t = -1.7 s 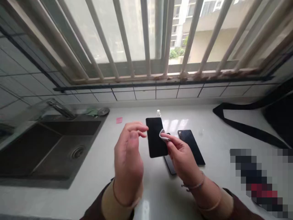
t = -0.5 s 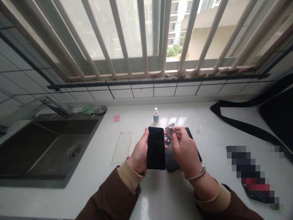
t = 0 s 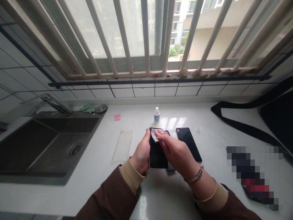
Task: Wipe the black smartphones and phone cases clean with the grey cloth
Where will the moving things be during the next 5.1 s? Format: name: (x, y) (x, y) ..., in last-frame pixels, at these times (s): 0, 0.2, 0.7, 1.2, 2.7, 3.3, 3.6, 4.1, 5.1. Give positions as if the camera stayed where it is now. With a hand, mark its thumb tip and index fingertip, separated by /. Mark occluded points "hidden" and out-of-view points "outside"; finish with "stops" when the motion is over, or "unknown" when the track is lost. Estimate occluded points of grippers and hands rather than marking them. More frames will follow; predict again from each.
black smartphone with silver edge: (158, 149) (150, 142) (153, 144) (151, 143) (159, 146) (138, 135) (135, 136) (138, 137) (146, 135)
grey cleaning cloth: (156, 134) (149, 146) (152, 140) (149, 145) (166, 130) (156, 145) (152, 151) (157, 144) (163, 136)
left hand: (151, 129)/(165, 129) (142, 127)/(157, 129) (147, 127)/(159, 128) (144, 127)/(156, 131) (151, 130)/(159, 131) (122, 128)/(130, 121) (113, 131)/(123, 119) (121, 134)/(127, 121) (126, 129)/(135, 129)
right hand: (163, 142)/(153, 137) (157, 153)/(145, 149) (157, 147)/(146, 141) (155, 153)/(142, 150) (168, 133)/(164, 127) (159, 139)/(157, 140) (153, 144)/(150, 146) (158, 140)/(157, 141) (166, 135)/(161, 134)

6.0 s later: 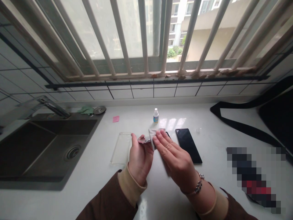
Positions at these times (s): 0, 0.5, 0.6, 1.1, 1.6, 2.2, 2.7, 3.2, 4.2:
black smartphone with silver edge: (146, 141) (148, 142) (147, 142) (144, 142) (146, 143) (152, 145) (152, 150) (158, 160) (155, 142)
grey cleaning cloth: (155, 137) (160, 134) (163, 137) (152, 140) (147, 152) (146, 155) (150, 145) (163, 132) (166, 136)
left hand: (136, 134)/(146, 133) (137, 136)/(146, 137) (137, 136)/(147, 137) (134, 135)/(143, 135) (134, 131)/(144, 133) (143, 131)/(160, 138) (145, 131)/(159, 138) (164, 139)/(170, 151) (148, 132)/(155, 132)
right hand: (163, 152)/(155, 140) (166, 141)/(160, 132) (167, 135)/(162, 134) (162, 153)/(153, 143) (154, 160)/(143, 155) (157, 161)/(145, 155) (160, 154)/(147, 150) (169, 140)/(162, 132) (169, 136)/(162, 132)

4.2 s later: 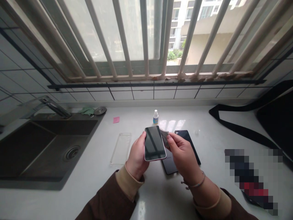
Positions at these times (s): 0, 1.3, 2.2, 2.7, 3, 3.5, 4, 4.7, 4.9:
black smartphone with silver edge: (155, 143) (131, 132) (120, 148) (119, 147) (122, 147) (125, 144) (138, 143) (137, 147) (137, 147)
grey cleaning cloth: (165, 137) (153, 158) (157, 151) (156, 153) (156, 153) (155, 154) (154, 163) (172, 137) (172, 138)
left hand: (148, 133)/(154, 133) (117, 129)/(130, 122) (123, 143)/(119, 138) (117, 143)/(113, 137) (122, 142)/(119, 138) (130, 143)/(122, 140) (142, 143)/(134, 139) (162, 147)/(158, 147) (159, 143)/(156, 144)
right hand: (168, 137)/(161, 133) (156, 151)/(152, 154) (161, 144)/(154, 144) (160, 144)/(154, 145) (159, 145)/(153, 146) (159, 146)/(152, 147) (156, 154)/(151, 157) (176, 131)/(175, 132) (176, 131)/(174, 132)

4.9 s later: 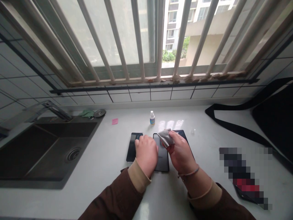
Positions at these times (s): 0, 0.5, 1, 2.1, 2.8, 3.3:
grey cleaning cloth: (165, 137) (161, 140) (171, 129) (148, 143) (154, 140) (144, 154)
black-rimmed translucent phone case: (161, 153) (150, 141) (153, 144) (150, 146) (154, 150) (140, 138)
left hand: (154, 143)/(152, 144) (146, 130)/(150, 134) (148, 131)/(159, 131) (147, 131)/(159, 132) (151, 133)/(160, 132) (133, 128)/(147, 128)
right hand: (169, 131)/(167, 132) (164, 133)/(161, 133) (173, 128)/(170, 126) (154, 147)/(144, 145) (157, 143)/(148, 139) (150, 156)/(143, 155)

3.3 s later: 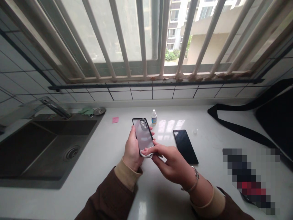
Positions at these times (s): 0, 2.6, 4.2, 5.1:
grey cleaning cloth: (146, 154) (149, 140) (157, 136) (166, 132)
black-rimmed translucent phone case: (143, 137) (150, 140) (152, 141) (155, 144)
left hand: (135, 127)/(149, 127) (145, 128)/(155, 128) (147, 129)/(154, 125) (154, 133)/(155, 132)
right hand: (153, 156)/(146, 155) (157, 149)/(144, 142) (166, 144)/(154, 135) (169, 132)/(164, 127)

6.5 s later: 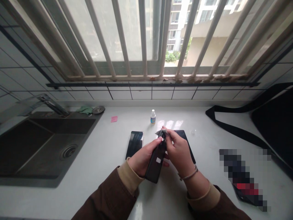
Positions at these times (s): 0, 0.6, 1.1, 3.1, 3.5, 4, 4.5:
grey cleaning cloth: (161, 132) (162, 130) (165, 128) (170, 128) (146, 146) (149, 143) (152, 147)
black-rimmed translucent phone case: (156, 158) (155, 152) (156, 151) (154, 157) (151, 149) (137, 139) (137, 136)
left hand: (161, 137)/(168, 142) (156, 133)/(163, 134) (151, 131)/(161, 132) (153, 132)/(165, 134) (143, 128)/(152, 126) (121, 128)/(132, 122) (142, 137)/(120, 126)
right hand: (167, 134)/(162, 128) (165, 136)/(159, 129) (167, 133)/(163, 126) (172, 134)/(167, 125) (154, 154)/(141, 150) (157, 152)/(146, 146) (153, 144)/(148, 142)

